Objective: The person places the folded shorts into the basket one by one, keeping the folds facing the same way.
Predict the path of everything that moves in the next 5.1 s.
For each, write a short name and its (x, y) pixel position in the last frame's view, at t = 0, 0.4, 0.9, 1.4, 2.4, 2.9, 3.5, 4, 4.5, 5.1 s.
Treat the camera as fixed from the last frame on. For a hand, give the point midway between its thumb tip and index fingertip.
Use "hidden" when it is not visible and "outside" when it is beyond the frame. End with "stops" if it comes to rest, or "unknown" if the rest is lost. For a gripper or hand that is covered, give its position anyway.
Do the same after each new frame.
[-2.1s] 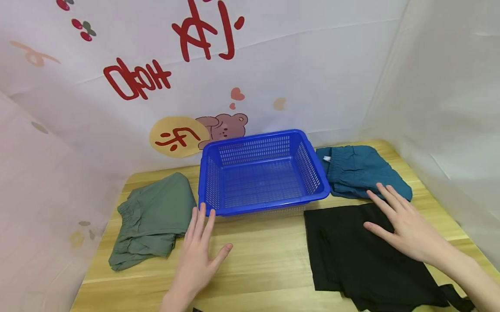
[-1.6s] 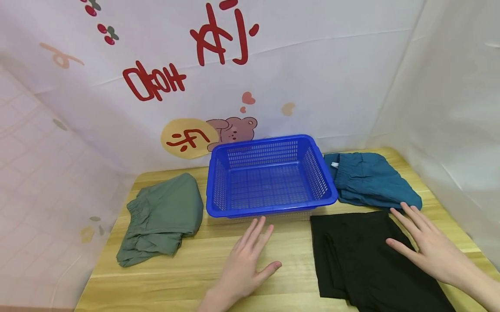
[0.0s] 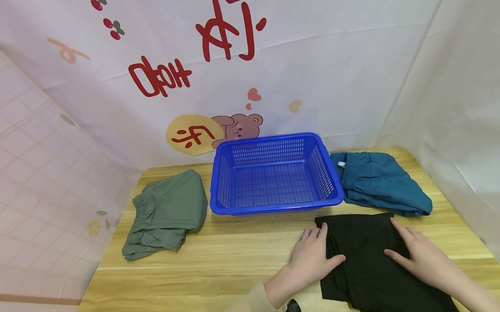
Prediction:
black folded shorts: (372, 263) (367, 263) (356, 262) (332, 262) (301, 260) (301, 260) (301, 258) (304, 257) (307, 248) (305, 241)
left hand: (337, 240) (330, 238) (326, 241) (301, 244) (270, 241) (273, 239) (276, 241) (279, 242) (274, 237) (269, 229)
right hand: (391, 236) (385, 236) (372, 237) (345, 237) (324, 240) (321, 242) (319, 241) (325, 237) (331, 227) (333, 224)

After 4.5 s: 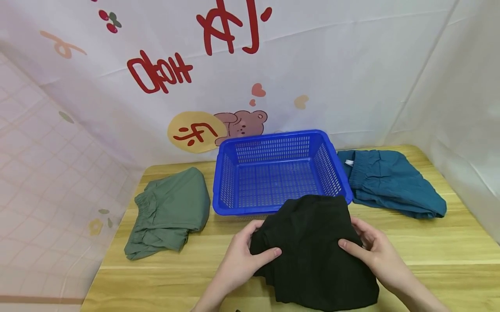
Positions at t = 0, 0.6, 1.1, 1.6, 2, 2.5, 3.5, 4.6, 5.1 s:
black folded shorts: (314, 252) (312, 246) (299, 235) (294, 230) (287, 218) (281, 191) (273, 152) (275, 173) (273, 177)
left hand: (279, 240) (274, 232) (258, 223) (251, 220) (242, 208) (236, 181) (234, 140) (243, 157) (243, 164)
right hand: (339, 231) (342, 227) (330, 218) (325, 210) (315, 196) (309, 164) (297, 128) (298, 151) (295, 158)

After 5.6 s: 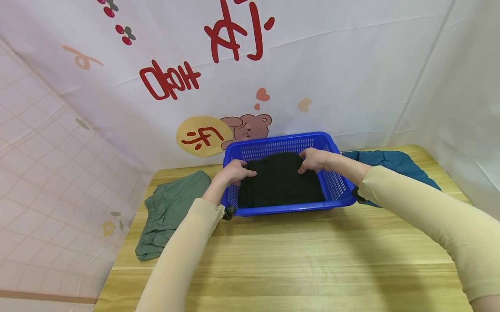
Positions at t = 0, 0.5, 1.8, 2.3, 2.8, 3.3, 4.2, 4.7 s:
left hand: (251, 169) (251, 171) (299, 186) (313, 197) (327, 207) (334, 207) (394, 222) (398, 212)
right hand: (301, 164) (300, 167) (336, 181) (350, 190) (363, 190) (378, 188) (419, 186) (423, 180)

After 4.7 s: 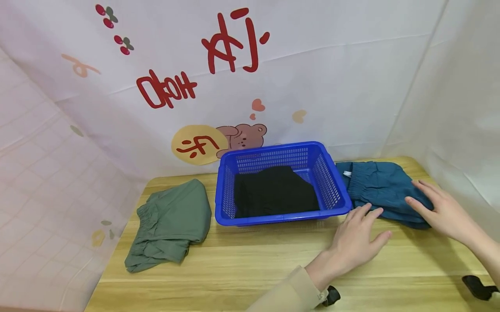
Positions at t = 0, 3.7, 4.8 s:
teal folded shorts: (383, 191) (388, 259) (313, 268)
right hand: (414, 189) (406, 254) (335, 261)

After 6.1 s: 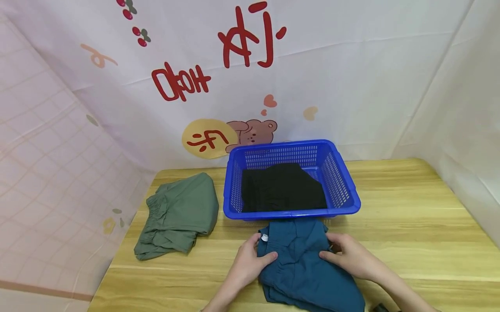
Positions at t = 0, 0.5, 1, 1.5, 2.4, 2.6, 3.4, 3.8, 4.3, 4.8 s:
teal folded shorts: (304, 264) (307, 263) (307, 252) (303, 237) (292, 189) (290, 182) (281, 155) (280, 158) (283, 169) (285, 181)
left hand: (270, 244) (272, 245) (268, 237) (261, 223) (250, 178) (248, 170) (235, 141) (238, 143) (246, 153) (253, 165)
right hand: (320, 255) (326, 251) (330, 238) (335, 218) (325, 168) (321, 158) (309, 133) (304, 134) (302, 144) (300, 159)

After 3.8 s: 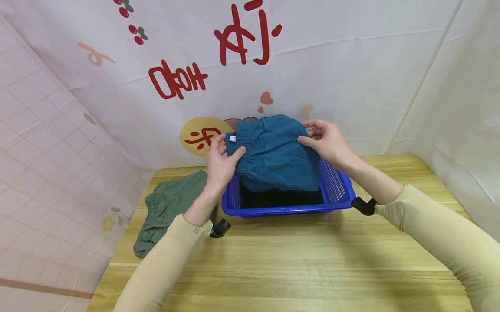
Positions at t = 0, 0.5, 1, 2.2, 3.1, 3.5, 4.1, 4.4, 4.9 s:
teal folded shorts: (277, 154) (280, 165) (282, 177) (279, 183) stops
left hand: (235, 140) (243, 150) (251, 163) (255, 181) (254, 172) (252, 174) (241, 187) (226, 196) (200, 209)
right hand: (300, 131) (299, 141) (296, 156) (298, 180) (298, 170) (296, 170) (280, 189) (268, 199) (242, 216)

